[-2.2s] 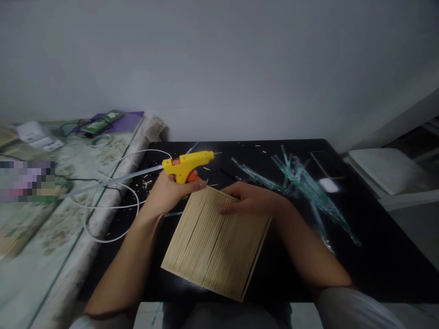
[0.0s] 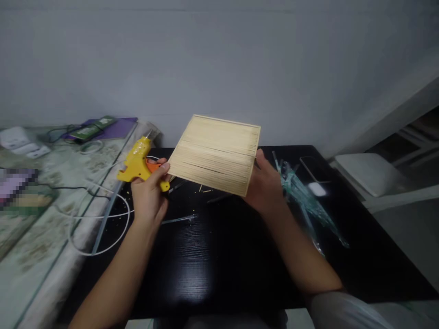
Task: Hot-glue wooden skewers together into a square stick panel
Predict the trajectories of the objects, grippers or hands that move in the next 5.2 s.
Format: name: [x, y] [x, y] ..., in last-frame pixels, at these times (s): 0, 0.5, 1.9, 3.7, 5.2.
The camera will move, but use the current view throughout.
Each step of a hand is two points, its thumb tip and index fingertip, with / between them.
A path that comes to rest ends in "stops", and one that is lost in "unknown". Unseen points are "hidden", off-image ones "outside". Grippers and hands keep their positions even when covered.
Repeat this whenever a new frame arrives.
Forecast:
yellow hot glue gun: [137, 163] [153, 169] [148, 168] hidden [180, 272]
square wooden skewer panel: [216, 154] [226, 152] [238, 148] [237, 241] [235, 242]
left hand: [171, 164]/[154, 164] [183, 173]/[170, 174] [160, 170]/[166, 170] unknown
right hand: [252, 148]/[221, 155] [257, 148]/[235, 147] [253, 165]/[251, 142] [253, 244]/[255, 224] [213, 243]/[215, 242]

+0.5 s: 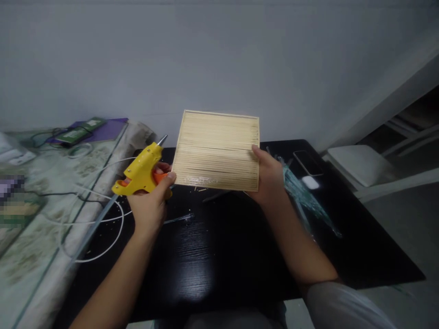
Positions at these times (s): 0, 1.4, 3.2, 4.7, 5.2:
yellow hot glue gun: [143, 171] [137, 169] hidden [178, 272] [177, 265]
square wooden skewer panel: [218, 150] [231, 145] [234, 238] [232, 239] [231, 243]
left hand: [176, 173]/[161, 174] [149, 171]/[157, 171] unknown
right hand: [249, 144]/[228, 144] [246, 161]/[243, 139] [249, 240]/[252, 220] [210, 242]/[212, 240] [209, 244]/[210, 242]

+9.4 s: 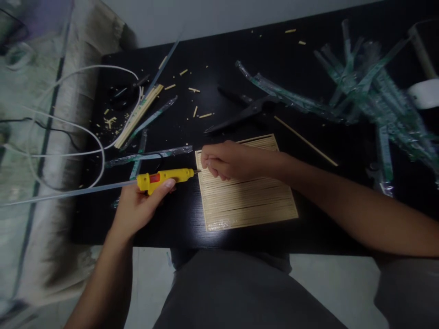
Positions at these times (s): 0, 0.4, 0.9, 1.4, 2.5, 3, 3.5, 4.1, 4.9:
yellow hot glue gun: [163, 178] [162, 174] [160, 164] [161, 161] [164, 158] [165, 157] [167, 165] [169, 175] [168, 176]
left hand: [172, 182]/[170, 190] [170, 177]/[162, 191] [170, 165]/[162, 184] [171, 162]/[169, 176] [167, 154]/[166, 172] [170, 156]/[170, 170] [173, 164]/[172, 177] [174, 172]/[168, 181] [173, 174]/[168, 185]
right hand: [213, 167]/[208, 170] [218, 166]/[216, 157] [216, 167]/[215, 158] [213, 163]/[215, 159] [221, 162]/[217, 153] [220, 169]/[218, 154] stops

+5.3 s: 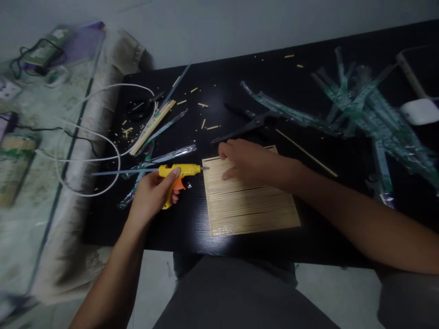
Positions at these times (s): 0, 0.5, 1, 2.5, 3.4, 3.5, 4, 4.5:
yellow hot glue gun: [177, 172] [179, 178] [181, 199] [181, 215] [178, 216] [176, 214] [176, 200] [174, 197]
left hand: [180, 169]/[176, 180] [184, 177]/[179, 186] [187, 198]/[179, 206] [185, 216]/[176, 223] [177, 218]/[173, 214] [176, 216]/[171, 212] [178, 202]/[170, 199] [181, 198]/[172, 199]

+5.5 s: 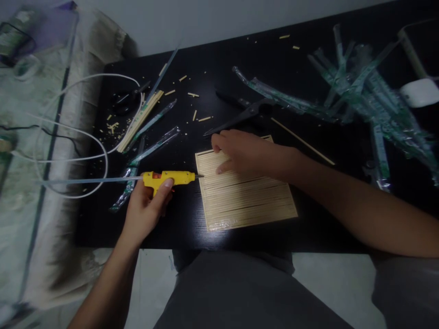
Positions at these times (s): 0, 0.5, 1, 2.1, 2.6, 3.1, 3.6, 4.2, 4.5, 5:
yellow hot glue gun: [167, 179] [166, 174] [165, 166] [164, 171] [167, 160] [168, 161] [169, 164] [171, 170] [171, 177] [173, 188]
left hand: [175, 177]/[163, 184] [174, 171]/[168, 184] [173, 163]/[162, 170] [171, 169]/[167, 181] [169, 155]/[174, 176] [171, 158]/[174, 181] [173, 160]/[173, 185] [174, 168]/[173, 189] [176, 173]/[173, 194] [177, 186]/[171, 203]

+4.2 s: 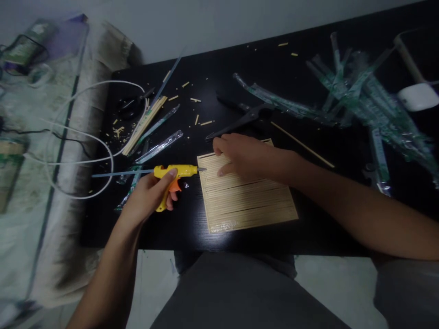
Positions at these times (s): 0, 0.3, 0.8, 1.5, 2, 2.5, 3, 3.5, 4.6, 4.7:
yellow hot glue gun: [174, 173] [174, 179] [176, 190] [176, 195] [177, 203] [179, 213] [176, 206] [180, 219] [178, 224] [178, 224]
left hand: [177, 170]/[176, 191] [179, 175]/[176, 195] [179, 188]/[174, 205] [180, 193]/[175, 210] [183, 202]/[180, 222] [182, 212]/[178, 231] [178, 204]/[178, 223] [183, 215]/[179, 237] [180, 221]/[177, 220] [178, 222]/[175, 220]

